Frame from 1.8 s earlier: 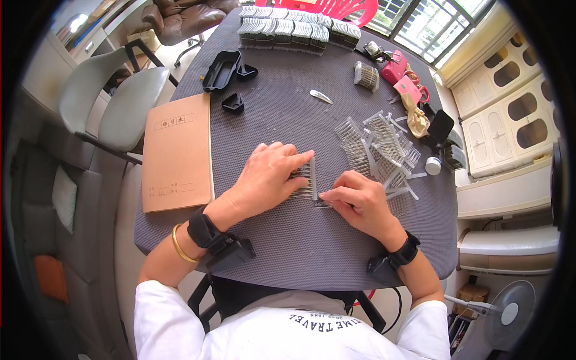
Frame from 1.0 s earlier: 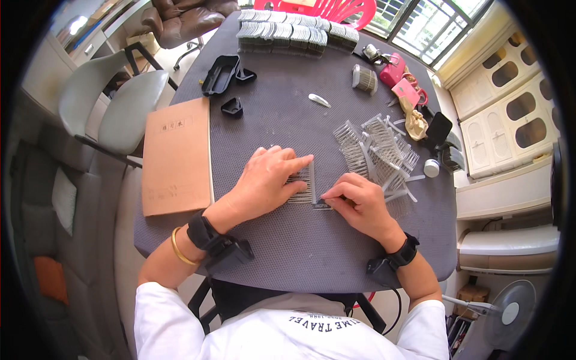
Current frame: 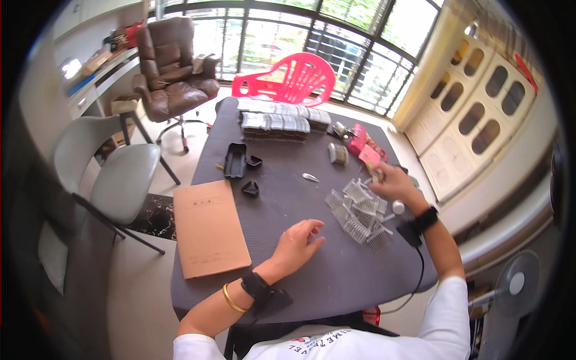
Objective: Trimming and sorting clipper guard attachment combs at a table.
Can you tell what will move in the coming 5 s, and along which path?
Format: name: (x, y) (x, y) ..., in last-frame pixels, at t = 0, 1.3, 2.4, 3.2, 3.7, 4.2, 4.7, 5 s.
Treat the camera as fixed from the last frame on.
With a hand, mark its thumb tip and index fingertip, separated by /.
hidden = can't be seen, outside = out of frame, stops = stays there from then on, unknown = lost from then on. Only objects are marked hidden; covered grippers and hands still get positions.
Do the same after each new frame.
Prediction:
small black and yellow trimming knife: (380, 176) (321, 122) (363, 232) (358, 257) (352, 261) (344, 243) (372, 224) (364, 226)
bundle of clear combs: (302, 129) (305, 131) (343, 232) (337, 277) (335, 280) (330, 262) (356, 238) (347, 238)
yellow rubber band: hidden hidden (341, 231) (336, 275) (333, 277) (325, 259) (334, 243) (318, 245)
left hand: (323, 240)/(322, 223) (323, 241)/(323, 236) (331, 239)/(335, 219) (329, 268)/(324, 268) (330, 272)/(318, 272) (323, 260)/(308, 259) (333, 259)/(316, 262) (327, 244)/(321, 240)
right hand: (371, 186)/(374, 169) (307, 125)/(315, 131) (346, 242)/(351, 218) (350, 281)/(341, 261) (348, 282)/(337, 265) (340, 261)/(337, 245) (363, 233)/(356, 227) (353, 234)/(351, 227)

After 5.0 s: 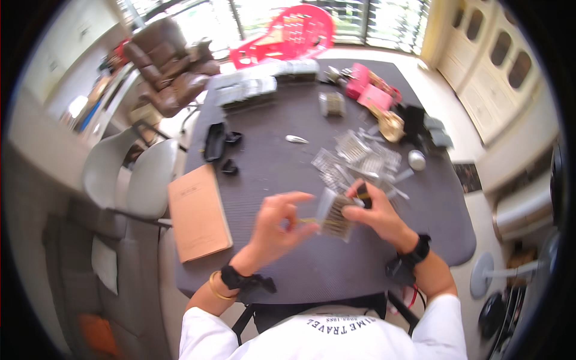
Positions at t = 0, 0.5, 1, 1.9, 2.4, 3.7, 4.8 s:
small black and yellow trimming knife: (364, 195) (382, 175) (381, 180) (377, 188) (350, 212) (361, 210) (377, 212)
bundle of clear combs: (336, 214) (355, 191) (382, 178) (351, 209) (325, 231) (287, 212) (288, 204)
yellow rubber band: (307, 221) hidden hidden (220, 150) stops
left hand: (313, 222)/(305, 218) (345, 246)/(338, 240) (257, 169)/(252, 170) (205, 152)/(204, 148) (321, 213)/(334, 206) (277, 188)/(271, 186) (302, 217)/(303, 212)
right hand: (346, 209)/(349, 197) (372, 176)/(368, 177) (395, 170)/(376, 164) (361, 201)/(360, 192) (329, 224)/(332, 209) (353, 210)/(352, 201) (356, 209)/(350, 198)

